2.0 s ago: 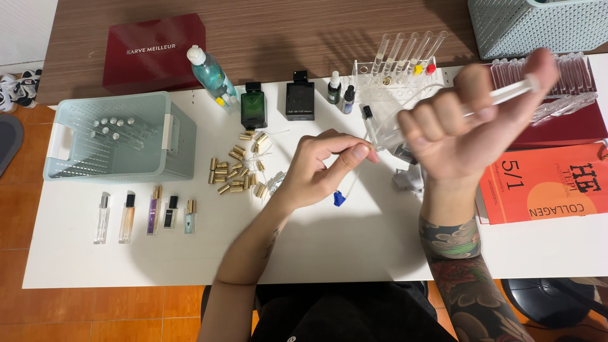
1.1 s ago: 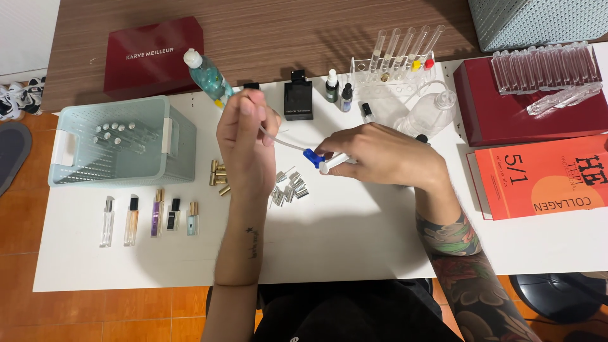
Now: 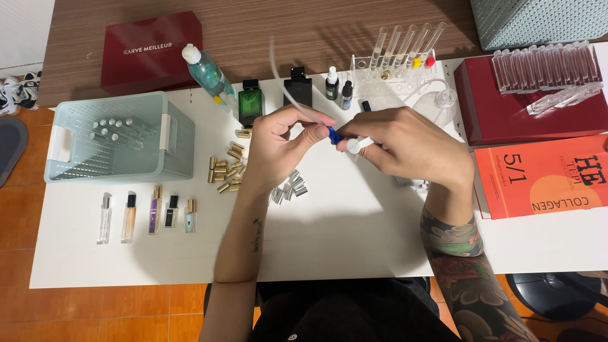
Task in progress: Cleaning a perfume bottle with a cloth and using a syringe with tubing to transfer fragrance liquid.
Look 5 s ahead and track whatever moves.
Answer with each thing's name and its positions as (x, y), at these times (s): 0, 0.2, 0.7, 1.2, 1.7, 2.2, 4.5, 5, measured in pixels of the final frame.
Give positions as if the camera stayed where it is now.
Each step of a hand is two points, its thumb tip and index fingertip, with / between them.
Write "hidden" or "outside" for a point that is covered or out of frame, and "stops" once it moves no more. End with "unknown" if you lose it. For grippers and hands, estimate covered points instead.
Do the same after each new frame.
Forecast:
clear plastic syringe with white plunger: (361, 144) (358, 136) (360, 126) (511, 67) (499, 76) (496, 70) hidden outside
clear tubing with blue clamp: (333, 135) (338, 131) (347, 139) (347, 153) (339, 167) (337, 173) (320, 208) (320, 208)
left hand: (328, 131)/(330, 127) (331, 125)/(332, 122) (334, 128)/(334, 121) (349, 137)/(355, 121) (347, 151)/(337, 109) (338, 156)/(341, 134) unknown
right hand: (360, 147)/(342, 137) (368, 135)/(349, 127) (358, 130)/(355, 122) (590, 83)/(487, 89) (587, 38)/(522, 84) (571, 34)/(522, 76) unknown

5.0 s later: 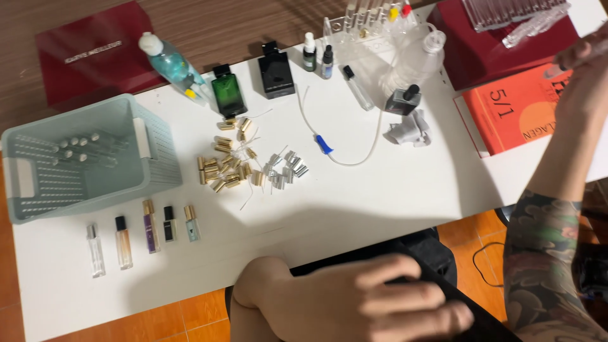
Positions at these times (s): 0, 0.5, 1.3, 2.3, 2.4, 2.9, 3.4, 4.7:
clear plastic syringe with white plunger: (575, 59) (542, 40) (536, 26) (360, 148) (380, 135) (409, 51) (366, 68) (349, 87)
small clear glass perfume vial: hidden hidden (514, 26) (303, 161) (301, 156) (296, 132) (298, 136) (305, 138)
left hand: (413, 337)/(460, 333) (405, 306)/(442, 276) (400, 304)/(415, 268) (311, 182)/(299, 139) (309, 176)/(298, 140) (305, 151)/(297, 123) (309, 150)/(298, 124) (313, 153)/(302, 126)
right hand: (604, 48)/(581, 58) (513, 41)/(528, 31) (512, 33)/(520, 28) (329, 168)/(326, 138) (343, 149)/(339, 132) (437, 42)/(403, 69) (414, 13)/(392, 74) (383, 33)/(374, 68)

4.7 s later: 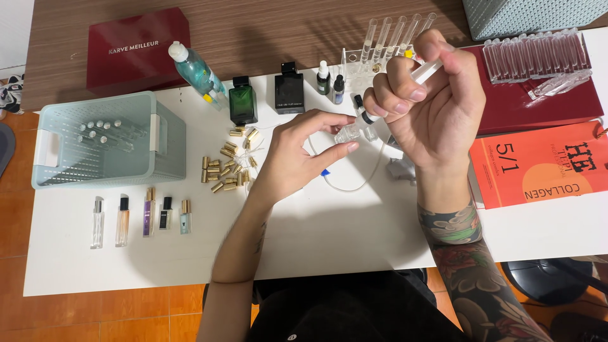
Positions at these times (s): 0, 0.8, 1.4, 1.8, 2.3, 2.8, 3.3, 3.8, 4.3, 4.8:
clear plastic syringe with white plunger: (404, 90) (396, 94) (380, 92) (372, 96) (392, 95) (424, 78) (428, 76) (439, 74) (443, 79) (435, 77)
clear tubing with blue clamp: (324, 171) (324, 171) (324, 171) (324, 171) (324, 171) (324, 171) (324, 171) (324, 171) (307, 181) (269, 180)
small clear glass perfume vial: (348, 134) (346, 135) (346, 133) (346, 133) (346, 135) (322, 136) (323, 139) (322, 147) stops
left hand: (354, 148)/(349, 121) (353, 148)/(347, 121) (352, 146)/(345, 121) (352, 147)/(344, 123) (352, 146)/(347, 124) (328, 145)/(331, 132) (327, 151)/(329, 131) (314, 134)/(303, 132) (309, 131)/(305, 129) (315, 136)/(317, 132)
right hand: (448, 45)/(433, 75) (432, 60)/(430, 69) (413, 72)/(404, 61) (367, 100)/(370, 62) (383, 88)/(399, 52) (424, 64)/(448, 40) (432, 61)/(454, 36) (444, 61)/(469, 44) (449, 58)/(479, 31) (439, 71)/(479, 66)

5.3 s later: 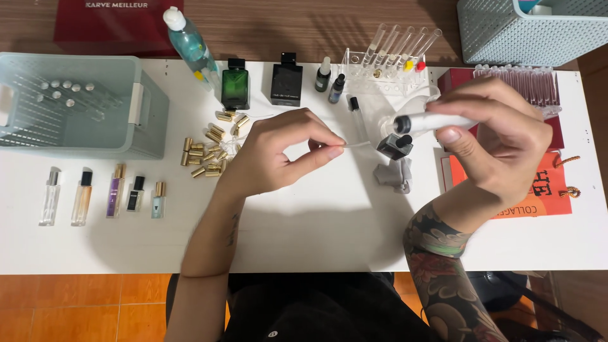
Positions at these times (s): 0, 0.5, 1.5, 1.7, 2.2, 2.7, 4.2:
clear plastic syringe with white plunger: (439, 122) (428, 135) (425, 136) (431, 133) (419, 133) (408, 131) (491, 110)
clear tubing with blue clamp: (318, 148) (329, 149) (327, 146) (327, 145) (327, 142) (330, 136) (337, 123)
left hand: (337, 152)/(335, 145) (338, 156)/(336, 150) (339, 150)/(335, 144) (337, 148)/(333, 142) (338, 144)/(341, 133) (341, 140)/(347, 124) (336, 111)/(347, 122)
right hand: (436, 128)/(444, 101) (429, 144)/(432, 121) (412, 142)/(417, 118) (412, 142)/(420, 117) (406, 141)/(413, 116) (390, 140)/(404, 116) (491, 107)/(514, 102)

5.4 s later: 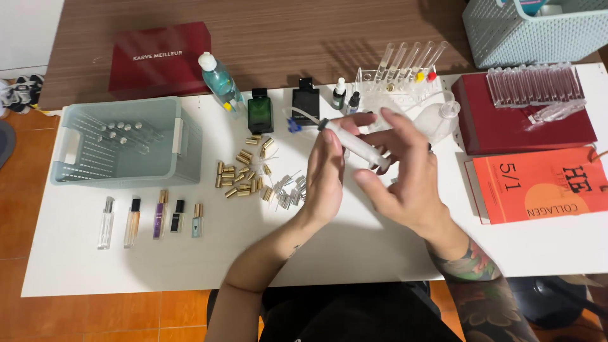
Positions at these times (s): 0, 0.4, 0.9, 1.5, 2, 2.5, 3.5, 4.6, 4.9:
clear plastic syringe with white plunger: (353, 144) (338, 143) (333, 150) (334, 156) (335, 156) (350, 144) (430, 90) (421, 113) (423, 113)
clear tubing with blue clamp: (294, 124) (290, 104) (315, 100) (294, 99) (293, 100) (298, 101) (356, 176) (345, 163) (343, 162)
left hand: (328, 136)/(359, 131) (312, 136)/(351, 137) (304, 118)/(331, 139) (300, 112)/(325, 132) (301, 113)/(327, 134) (313, 116)/(345, 114) (364, 142)/(369, 137) (360, 147)/(360, 143) (363, 150)/(368, 148)
right hand: (364, 159)/(387, 120) (360, 170)/(361, 179) (346, 186)/(352, 194) (349, 201)/(357, 212) (361, 204)/(356, 222) (401, 200)/(386, 211) (463, 77)/(430, 82) (490, 76)/(448, 122) (491, 77)/(448, 125)

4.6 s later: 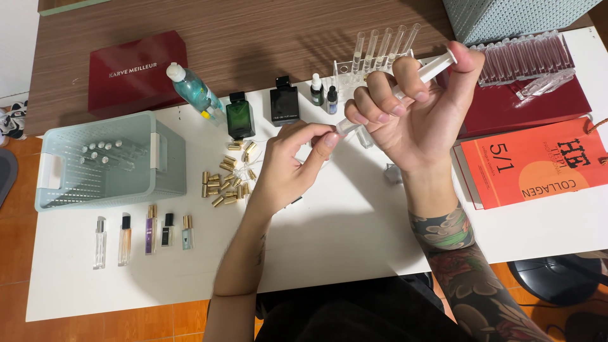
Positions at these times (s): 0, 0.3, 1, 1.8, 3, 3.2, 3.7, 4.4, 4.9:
clear plastic syringe with white plunger: (394, 95) (398, 95) (403, 104) (326, 149) (345, 134) (346, 131) (489, 72) (476, 72) (475, 61)
clear tubing with blue clamp: (321, 157) (319, 156) (320, 162) (285, 158) (327, 147) (325, 144) (317, 155) (313, 168) (311, 176)
left hand: (335, 138)/(336, 134) (337, 142)/(344, 138) (339, 149)/(349, 155) (219, 120)/(237, 117) (308, 136)/(308, 130) (305, 134)/(308, 130) (309, 137)/(301, 109) (314, 152)/(314, 133) (331, 165)/(329, 135)
right hand: (464, 47)/(423, 102) (466, 47)/(423, 105) (487, 46)/(430, 107) (313, 182)/(297, 132) (315, 135)/(325, 142) (321, 136)/(332, 127) (535, 76)/(492, 90) (554, 36)/(505, 78) (550, 43)/(502, 80)

